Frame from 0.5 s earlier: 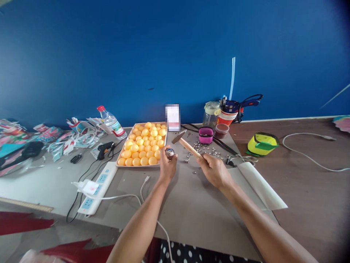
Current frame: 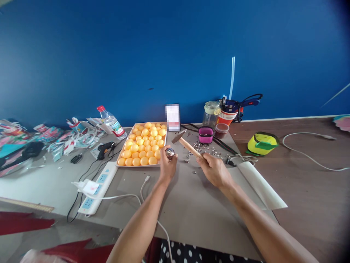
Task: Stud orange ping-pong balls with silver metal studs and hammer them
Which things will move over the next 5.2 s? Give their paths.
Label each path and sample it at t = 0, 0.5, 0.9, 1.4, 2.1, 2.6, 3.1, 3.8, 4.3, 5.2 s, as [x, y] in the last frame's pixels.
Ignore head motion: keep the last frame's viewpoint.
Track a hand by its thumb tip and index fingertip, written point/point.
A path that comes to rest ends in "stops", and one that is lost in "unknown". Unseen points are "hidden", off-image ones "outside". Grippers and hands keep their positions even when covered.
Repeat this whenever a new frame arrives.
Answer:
wooden-handled hammer: [193, 151] [193, 151] [193, 151] [193, 151] [196, 147] [191, 154] [199, 145] [191, 154] [197, 146] [190, 155]
right hand: [198, 159]/[205, 167] [198, 159]/[205, 167] [199, 159]/[205, 167] [198, 159]/[205, 167] [200, 158]/[206, 167] [199, 161]/[207, 168] [204, 154]/[210, 165] [199, 162]/[206, 169] [201, 158]/[206, 167] [198, 163]/[204, 169]

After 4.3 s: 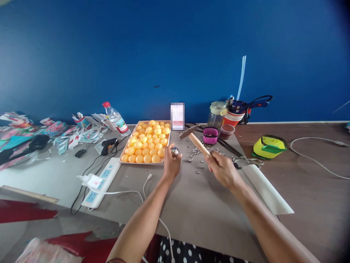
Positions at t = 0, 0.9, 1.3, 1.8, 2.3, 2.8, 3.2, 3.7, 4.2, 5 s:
wooden-handled hammer: [201, 147] [193, 155] [197, 150] [194, 155] [196, 150] [204, 145] [204, 146] [201, 148] [203, 150] [204, 153]
silver-studded ball: [175, 151] [174, 153] [176, 152] [174, 154] [175, 154] [179, 150] [176, 149] [180, 152] stops
left hand: [179, 156]/[174, 146] [178, 156]/[176, 147] [180, 155]/[176, 147] [180, 156]/[175, 149] [182, 156]/[175, 148] [181, 151]/[180, 147] [171, 147]/[180, 150] [180, 152]/[179, 147] [185, 159]/[186, 151] [180, 161]/[182, 149]
right hand: [205, 158]/[210, 168] [201, 163]/[208, 170] [204, 159]/[210, 167] [201, 163]/[208, 170] [203, 159]/[209, 167] [207, 154]/[210, 164] [205, 154]/[210, 165] [205, 159]/[206, 163] [211, 160]/[208, 152] [212, 159]/[209, 152]

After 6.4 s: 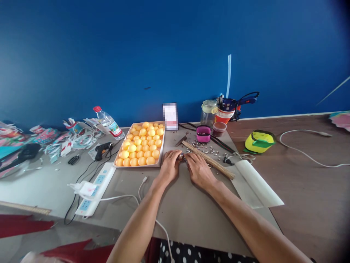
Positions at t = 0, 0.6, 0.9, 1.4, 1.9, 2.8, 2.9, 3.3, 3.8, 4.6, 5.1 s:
silver-studded ball: [180, 156] [182, 159] [182, 160] [181, 162] [180, 162] [173, 159] [172, 160] [170, 160] [173, 154] [170, 158] [168, 160]
left hand: [176, 161]/[183, 152] [180, 165]/[184, 155] [180, 166]/[184, 156] [179, 163]/[178, 147] [177, 152]/[184, 154] [171, 150]/[175, 155] [173, 152]/[175, 153] [172, 155]/[172, 155] [172, 152]/[174, 148] [169, 150]/[173, 155] [165, 148]/[169, 155]
right hand: [191, 165]/[182, 155] [189, 163]/[184, 162] [189, 162]/[185, 160] [185, 167]/[181, 157] [181, 169]/[179, 157] [182, 173]/[179, 157] [182, 173]/[178, 158] [183, 172]/[179, 159] [186, 167]/[185, 155] [187, 166]/[184, 157] [191, 163]/[187, 155]

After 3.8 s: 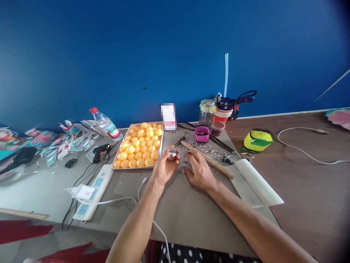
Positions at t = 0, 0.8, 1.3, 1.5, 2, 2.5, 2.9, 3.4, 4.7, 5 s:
wooden-handled hammer: [199, 153] [199, 153] [199, 153] [199, 153] [199, 153] [197, 153] [199, 153] [192, 142] [182, 154] [182, 154]
silver-studded ball: [172, 154] [169, 159] [167, 161] [168, 161] [172, 156] [172, 152] [170, 150] [166, 149] [161, 152] [161, 152]
left hand: [171, 152]/[173, 148] [167, 150]/[172, 155] [164, 148]/[168, 156] [163, 147]/[168, 157] [168, 149]/[172, 151] [170, 152]/[173, 148] [169, 151]/[170, 146] [161, 147]/[168, 146] [155, 148]/[166, 151] [156, 147]/[166, 151]
right hand: [186, 167]/[184, 155] [186, 166]/[183, 157] [190, 164]/[187, 156] [190, 164]/[186, 157] [190, 164]/[186, 156] [201, 157]/[201, 150] [203, 157]/[202, 155] [200, 153]/[199, 151] [193, 163]/[197, 167] [193, 163]/[196, 167]

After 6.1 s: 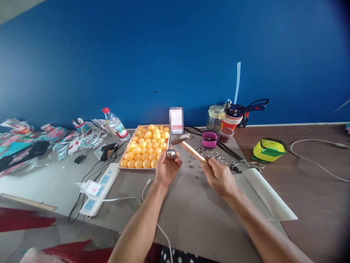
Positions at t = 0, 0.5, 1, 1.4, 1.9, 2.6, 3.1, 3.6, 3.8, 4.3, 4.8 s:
wooden-handled hammer: [195, 153] [191, 158] [197, 150] [198, 154] [191, 159] [189, 159] [195, 154] [191, 158] [198, 153] [199, 156] [197, 160]
silver-studded ball: [171, 153] [172, 155] [174, 154] [171, 155] [168, 157] [164, 156] [165, 156] [165, 157] [171, 155] [173, 156] [174, 156]
left hand: [167, 151]/[172, 151] [169, 152]/[171, 155] [174, 155]/[173, 149] [164, 150]/[171, 150] [164, 150]/[171, 149] [160, 151]/[167, 152] [159, 151]/[169, 152] [159, 151]/[169, 152] [162, 150]/[172, 150] [170, 152]/[175, 151] [167, 150]/[175, 150]
right hand: [203, 165]/[204, 168] [200, 166]/[204, 172] [204, 162]/[208, 169] [204, 165]/[204, 167] [200, 167]/[204, 172] [199, 168]/[204, 173] [201, 167]/[204, 172] [199, 166]/[202, 170] [204, 162]/[206, 162] [206, 162]/[206, 156] [202, 163]/[204, 158]

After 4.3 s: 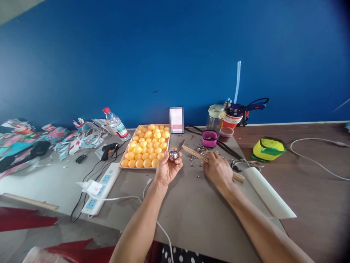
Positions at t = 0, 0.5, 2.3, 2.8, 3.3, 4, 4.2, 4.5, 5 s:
silver-studded ball: [173, 156] [174, 155] [139, 125] [142, 126] hidden hidden hidden hidden hidden
orange ping-pong ball: hidden hidden hidden hidden hidden hidden hidden [164, 119] [181, 142]
left hand: [170, 152]/[175, 150] [167, 150]/[176, 150] [145, 123]/[144, 122] [141, 127]/[143, 123] [155, 121]/[158, 120] [166, 125]/[164, 125] unknown
right hand: [206, 162]/[206, 155] [202, 162]/[204, 158] [196, 165]/[192, 164] [196, 165]/[191, 164] [196, 165]/[191, 164] [196, 166]/[191, 166] [196, 165]/[192, 165] [196, 164]/[192, 164] [202, 162]/[199, 160]

